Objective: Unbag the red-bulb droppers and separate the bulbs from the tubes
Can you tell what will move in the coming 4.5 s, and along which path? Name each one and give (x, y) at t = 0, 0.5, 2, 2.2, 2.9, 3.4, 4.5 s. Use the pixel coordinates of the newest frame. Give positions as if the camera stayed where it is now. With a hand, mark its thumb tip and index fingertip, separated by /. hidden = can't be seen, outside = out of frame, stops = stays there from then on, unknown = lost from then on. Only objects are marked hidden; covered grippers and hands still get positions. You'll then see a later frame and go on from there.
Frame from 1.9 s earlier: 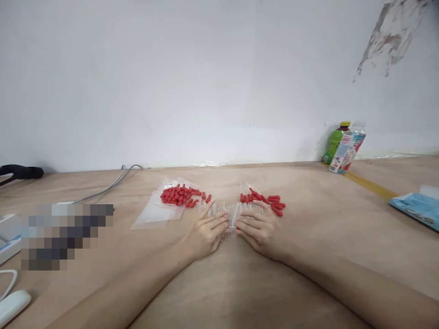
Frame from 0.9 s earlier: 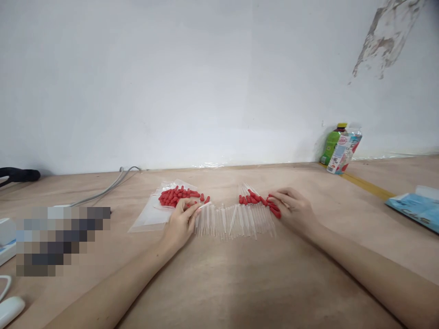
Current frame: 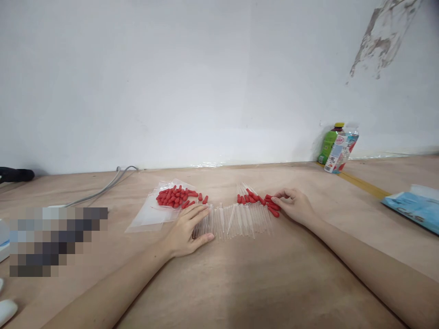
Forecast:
red rubber bulb: hidden hidden (242, 227) (239, 228) (238, 238) (239, 240) (277, 193)
clear glass dropper tube: hidden hidden (227, 228) (228, 229) (230, 237) (229, 240) (192, 209)
left hand: (210, 235)/(213, 210) (209, 234)/(214, 213) (223, 231)/(229, 223) (225, 232)/(230, 223) (226, 242)/(232, 237) (221, 244)/(230, 241) (191, 212)/(196, 208)
right hand: (274, 198)/(275, 199) (269, 192)/(268, 194) (241, 236)/(239, 216) (237, 233)/(234, 222) (240, 242)/(234, 236) (245, 244)/(237, 238) (280, 196)/(279, 193)

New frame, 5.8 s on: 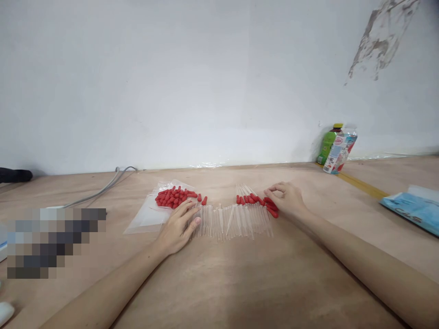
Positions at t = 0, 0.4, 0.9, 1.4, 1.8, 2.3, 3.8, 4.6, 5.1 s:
red rubber bulb: hidden (254, 197) (249, 211) (237, 230) (233, 235) (247, 226) (276, 196) hidden hidden
clear glass dropper tube: hidden hidden (234, 203) (225, 231) (226, 234) (215, 226) (191, 212) hidden hidden
red rubber bulb: hidden hidden hidden hidden hidden hidden hidden (257, 193) (236, 230)
clear glass dropper tube: hidden hidden hidden hidden hidden hidden hidden (245, 190) (223, 229)
left hand: (198, 219)/(203, 208) (198, 220)/(203, 208) (205, 220)/(210, 203) (223, 233)/(226, 230) (224, 236)/(228, 231) (208, 227)/(213, 225) (193, 214)/(196, 209) (197, 217)/(201, 208) (221, 232)/(226, 228)
right hand: (266, 191)/(267, 194) (253, 193)/(257, 201) (254, 213)/(252, 212) (239, 238)/(234, 228) (234, 236)/(232, 235) (251, 231)/(245, 232) (275, 197)/(273, 196) (259, 193)/(260, 196) (245, 230)/(239, 229)

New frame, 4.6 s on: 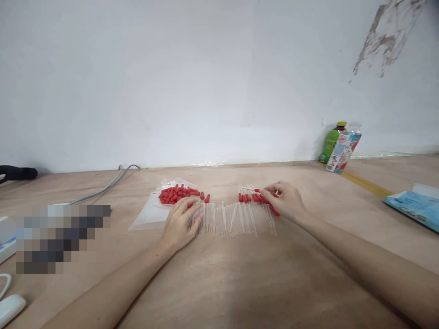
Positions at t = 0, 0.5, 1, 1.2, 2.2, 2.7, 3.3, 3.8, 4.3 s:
red rubber bulb: (259, 191) (239, 227) (235, 232) (236, 234) (272, 195) (277, 190) (277, 192) hidden hidden
clear glass dropper tube: (247, 188) (226, 226) (229, 231) (230, 233) (207, 201) (206, 215) hidden hidden hidden
left hand: (200, 214)/(204, 206) (224, 229)/(229, 225) (226, 232)/(231, 228) (226, 233)/(231, 230) (200, 209)/(210, 199) (207, 215)/(213, 209) (213, 222)/(217, 210) stops
right hand: (262, 191)/(262, 194) (248, 227)/(242, 226) (235, 231)/(231, 228) (237, 234)/(233, 232) (272, 197)/(268, 194) (279, 193)/(279, 188) (277, 189)/(273, 193) (271, 184)/(271, 187) (260, 194)/(265, 196)

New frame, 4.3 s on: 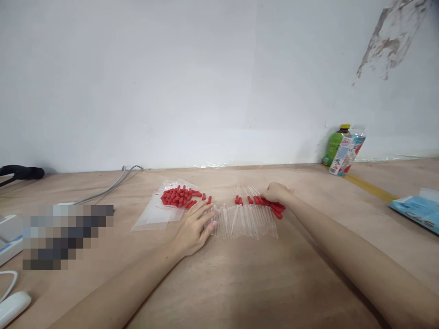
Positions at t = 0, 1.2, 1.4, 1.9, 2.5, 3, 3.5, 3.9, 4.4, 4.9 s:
red rubber bulb: (264, 196) (241, 236) (240, 238) (243, 240) (265, 219) (282, 192) (282, 195) hidden hidden hidden
clear glass dropper tube: hidden (233, 235) (233, 237) (234, 239) (219, 220) (209, 209) (216, 221) hidden hidden hidden
red rubber bulb: hidden hidden hidden hidden hidden hidden hidden hidden (256, 199) (265, 195)
left hand: (214, 222)/(219, 211) (233, 236)/(237, 233) (231, 238)/(238, 235) (229, 241)/(236, 240) (211, 226)/(218, 222) (207, 213)/(216, 207) (220, 227)/(223, 221) (224, 243)/(227, 219) (221, 240)/(223, 218) (215, 226)/(221, 208)
right hand: (262, 196)/(267, 199) (243, 235)/(239, 234) (244, 237)/(239, 235) (248, 241)/(240, 238) (265, 221)/(259, 216) (284, 193)/(284, 191) (281, 195)/(277, 195) (275, 192)/(274, 195) (257, 197)/(262, 200) (257, 196)/(256, 190)

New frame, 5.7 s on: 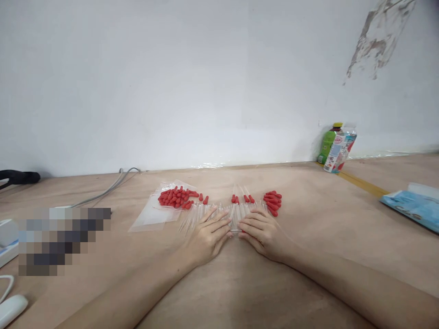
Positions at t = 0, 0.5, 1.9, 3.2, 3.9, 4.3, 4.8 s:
red rubber bulb: (241, 234) (242, 236) (273, 181) hidden hidden hidden hidden
clear glass dropper tube: (233, 232) (233, 236) (215, 205) hidden hidden hidden hidden
red rubber bulb: (251, 198) (251, 198) (251, 198) (252, 198) (257, 191) (246, 235) (243, 241)
clear glass dropper tube: hidden hidden hidden (246, 190) (241, 186) (238, 234) (236, 239)
left hand: (229, 234)/(235, 231) (227, 239)/(235, 236) (215, 208)/(222, 204) (228, 242)/(228, 232) (220, 228)/(221, 212) (233, 239)/(240, 229) (231, 242)/(238, 238)
right hand: (242, 233)/(237, 229) (245, 237)/(237, 233) (270, 183)/(270, 180) (251, 192)/(256, 196) (250, 193)/(251, 195) (248, 235)/(245, 235) (245, 243)/(241, 239)

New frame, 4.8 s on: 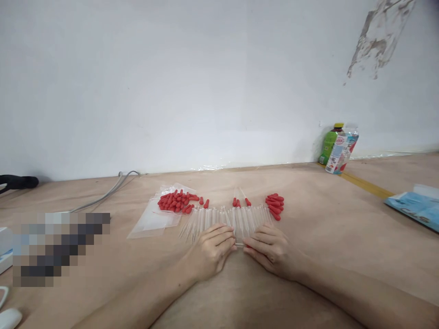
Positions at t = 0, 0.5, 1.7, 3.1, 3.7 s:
red rubber bulb: (246, 247) (251, 243) (276, 192) hidden hidden
clear glass dropper tube: (238, 245) (238, 243) (228, 223) hidden hidden
glass dropper with red bulb: (247, 199) (247, 199) (247, 199) (246, 187) (241, 240)
left hand: (233, 247)/(240, 244) (225, 243)/(232, 240) (237, 238)/(239, 222) (233, 240)/(230, 219) (235, 242)/(241, 234)
right hand: (248, 249)/(243, 245) (259, 244)/(251, 239) (276, 191)/(276, 192) (247, 190)/(249, 193) (250, 241)/(245, 238)

